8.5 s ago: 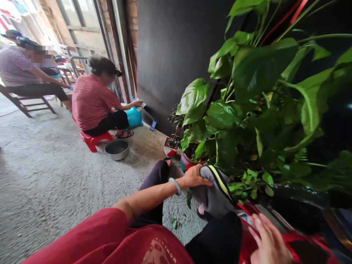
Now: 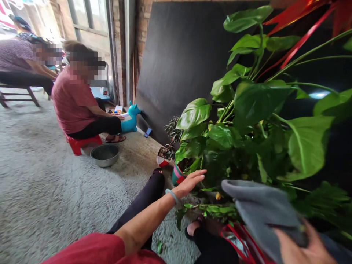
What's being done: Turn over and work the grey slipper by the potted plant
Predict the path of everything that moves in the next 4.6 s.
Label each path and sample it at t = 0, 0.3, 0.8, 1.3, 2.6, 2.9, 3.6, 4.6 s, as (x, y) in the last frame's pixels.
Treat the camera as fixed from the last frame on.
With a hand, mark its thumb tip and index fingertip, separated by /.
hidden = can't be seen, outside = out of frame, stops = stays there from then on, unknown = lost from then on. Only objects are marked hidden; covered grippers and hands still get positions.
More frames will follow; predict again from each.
grey cloth with yellow-green stripe: (264, 213) (191, 210) (224, 224) (216, 215) (246, 200) (219, 209) (254, 194) (251, 173)
left hand: (204, 177)/(207, 172) (198, 174)/(202, 170) (211, 208)/(216, 193) (212, 214)/(210, 197) (244, 209)/(250, 183) (223, 213)/(228, 193) (237, 203)/(247, 187) (228, 181)/(236, 164)
right hand: (269, 215)/(282, 210) (199, 209)/(199, 201) (230, 220)/(226, 216) unknown

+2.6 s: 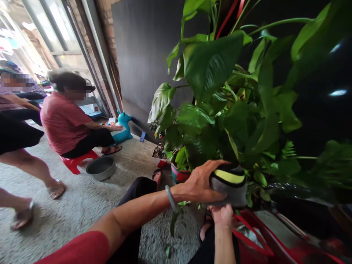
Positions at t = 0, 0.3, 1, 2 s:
grey cloth with yellow-green stripe: (228, 186) (204, 201) (233, 176) (215, 151)
left hand: (226, 197)/(231, 164) (207, 206)/(215, 181) (215, 191)/(225, 170) (192, 168)/(198, 145)

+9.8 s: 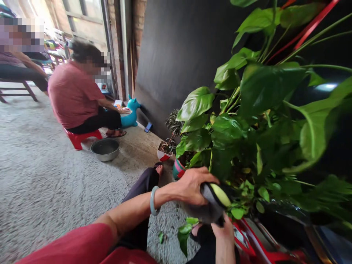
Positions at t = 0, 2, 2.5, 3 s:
grey cloth with yellow-green stripe: (213, 202) (204, 161) (209, 162) (183, 193)
left hand: (207, 205)/(218, 189) (196, 161)/(200, 148) (203, 165)/(208, 154) (185, 186)/(183, 181)

